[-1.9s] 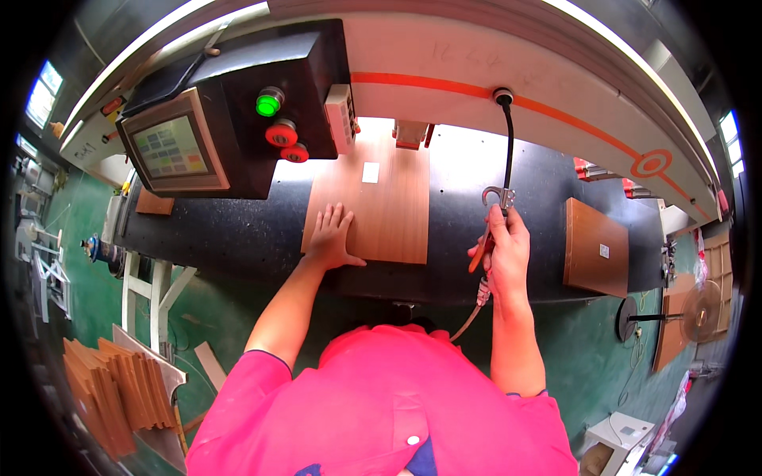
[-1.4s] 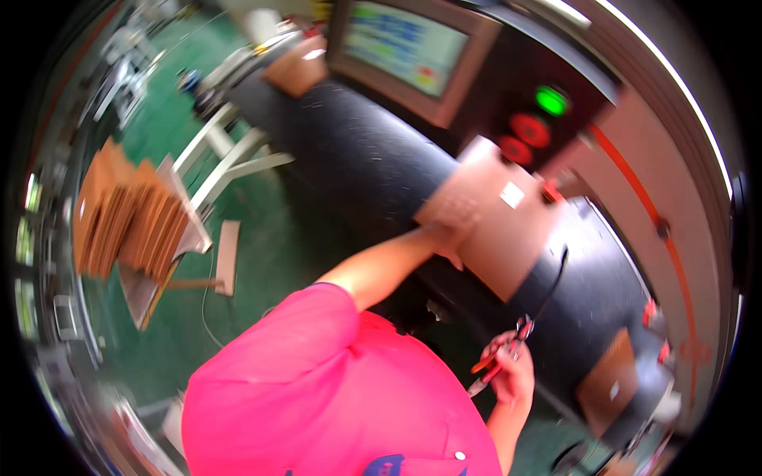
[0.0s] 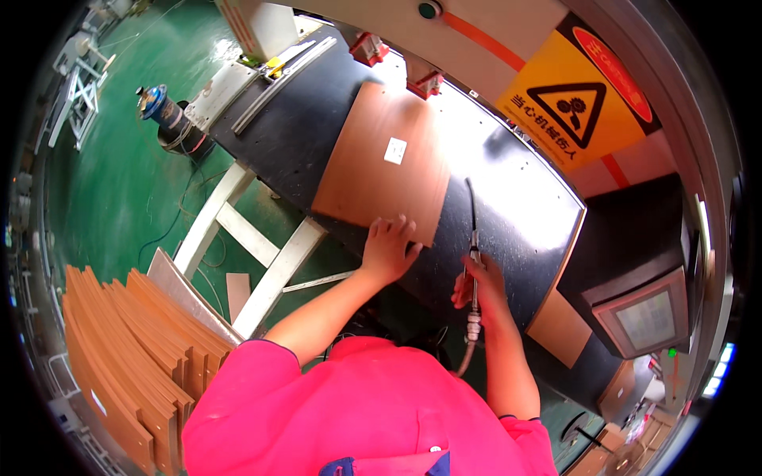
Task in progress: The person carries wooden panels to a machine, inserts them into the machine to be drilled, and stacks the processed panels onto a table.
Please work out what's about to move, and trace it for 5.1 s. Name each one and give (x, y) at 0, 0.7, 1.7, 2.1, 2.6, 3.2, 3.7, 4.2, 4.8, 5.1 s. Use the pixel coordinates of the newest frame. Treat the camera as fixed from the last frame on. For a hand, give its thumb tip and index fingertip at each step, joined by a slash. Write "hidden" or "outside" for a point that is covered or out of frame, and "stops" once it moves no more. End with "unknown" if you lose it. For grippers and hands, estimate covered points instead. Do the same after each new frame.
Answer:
air blow gun with orange trigger: (475, 264) (480, 387) (505, 468) (540, 459) (574, 430) (584, 436) (593, 420) (585, 413) (514, 368) (504, 357)
wooden panel with white label: (383, 161) (423, 238) (545, 431) (577, 437) (605, 409) (610, 398) (613, 394) (621, 386) stops
left hand: (414, 242)/(409, 222) (367, 271)/(353, 253) (477, 413)/(492, 388) (560, 409)/(563, 396) (605, 369)/(605, 362) (607, 367)/(599, 361) (615, 358)/(608, 355) (593, 374)/(588, 370) (141, 461)/(150, 447) (123, 430)/(131, 430)
right hand: (469, 257)/(465, 262) (472, 393)/(470, 395) (505, 461)/(506, 455) (540, 454)/(546, 447) (579, 423)/(580, 421) (586, 431)/(581, 432) (595, 415)/(591, 414) (580, 413)/(576, 415) (504, 372)/(507, 377) (488, 359)/(491, 364)

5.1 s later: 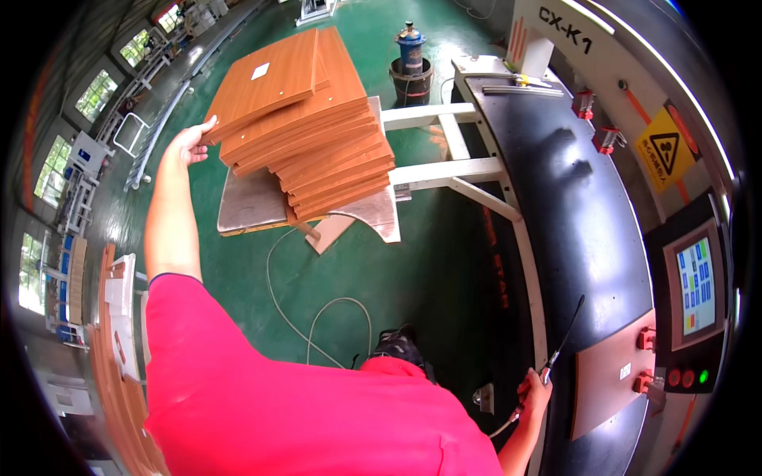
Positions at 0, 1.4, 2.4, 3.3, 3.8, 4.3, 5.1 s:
air blow gun with orange trigger: (543, 377) (545, 376) (568, 260) (571, 256) (571, 259) (567, 273) (549, 339)
wooden panel with white label: (264, 81) (529, 205) (550, 143) (554, 140) (556, 138) (563, 137) (563, 137)
wooden panel with white label: hidden (276, 76) (276, 76) (276, 76) (276, 76) (276, 76) (621, 268)
left hand: (217, 117)/(212, 133) (510, 256)/(504, 234) (558, 168)/(556, 149) unknown
right hand: (530, 370)/(527, 378) (533, 369)/(531, 375) (562, 253)/(556, 267) (567, 249)/(560, 260) (566, 252)/(559, 263) (562, 264)/(555, 276) (547, 328)/(534, 345)

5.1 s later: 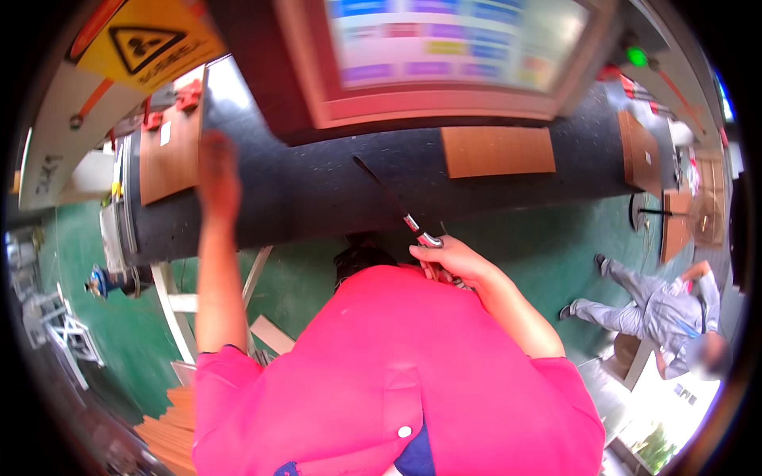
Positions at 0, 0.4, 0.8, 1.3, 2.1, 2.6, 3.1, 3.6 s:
air blow gun with orange trigger: (429, 243) (520, 270) (543, 285) (552, 278) (601, 231) (641, 278) (636, 259) (627, 221)
long wooden panel with white label: (498, 150) (498, 150) (528, 132) (518, 161) (582, 205) (669, 263) (661, 214) (655, 170)
left hand: (233, 145)/(226, 135) (471, 165)/(468, 136) (473, 190)/(477, 163) (456, 244)/(452, 223) (487, 259)/(492, 236) (583, 283)/(579, 240) (613, 184)/(609, 171) (615, 138)/(614, 124)
right hand: (415, 248)/(432, 267) (508, 269)/(512, 287) (535, 280)/(536, 298) (546, 277)/(545, 292) (600, 227)/(589, 219) (644, 279)/(636, 256) (633, 253)/(633, 244) (624, 211)/(626, 214)

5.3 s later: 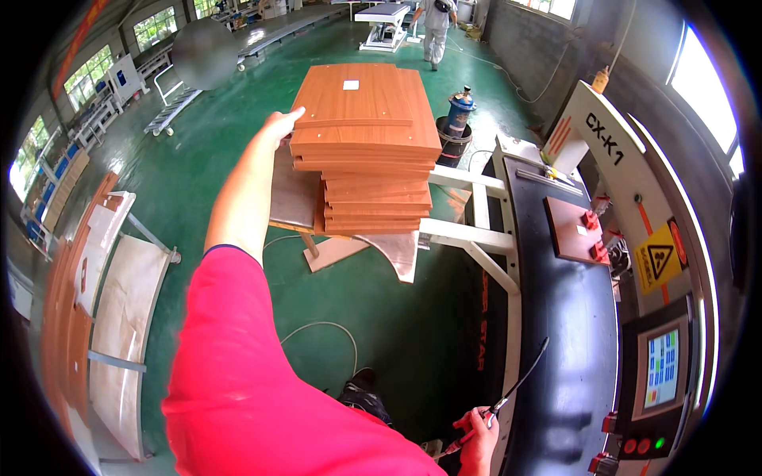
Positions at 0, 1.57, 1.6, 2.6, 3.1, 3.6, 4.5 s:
air blow gun with orange trigger: (488, 416) outside outside outside outside outside outside
wooden panel with white label: hidden (505, 473) (505, 472) (524, 464) (569, 442) stops
left hand: (305, 108)/(299, 123) (454, 439)/(473, 429) (456, 439)/(474, 429) (447, 475)/(486, 460) (522, 443)/(554, 429) (530, 444)/(561, 429) (531, 441)/(561, 428)
right hand: (475, 410)/(474, 412) outside outside outside outside outside outside

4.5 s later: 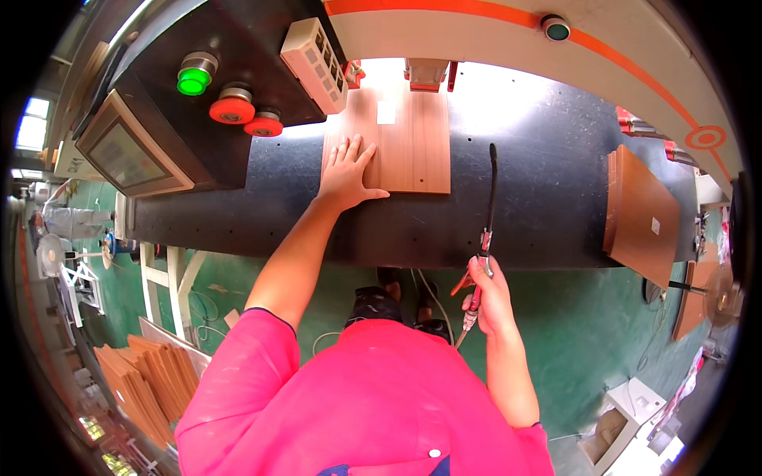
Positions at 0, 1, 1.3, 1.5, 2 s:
air blow gun with orange trigger: (482, 267) (542, 198) (545, 196) (551, 231) (495, 308)
left hand: (384, 194)/(372, 144) (383, 193)/(373, 145) (383, 191)/(373, 144) (385, 190)/(376, 142) (386, 218)/(372, 185)
right hand: (474, 258)/(472, 268) (555, 190)/(533, 207) (558, 186)/(537, 205) (543, 233)/(534, 227) (495, 306)/(474, 313)

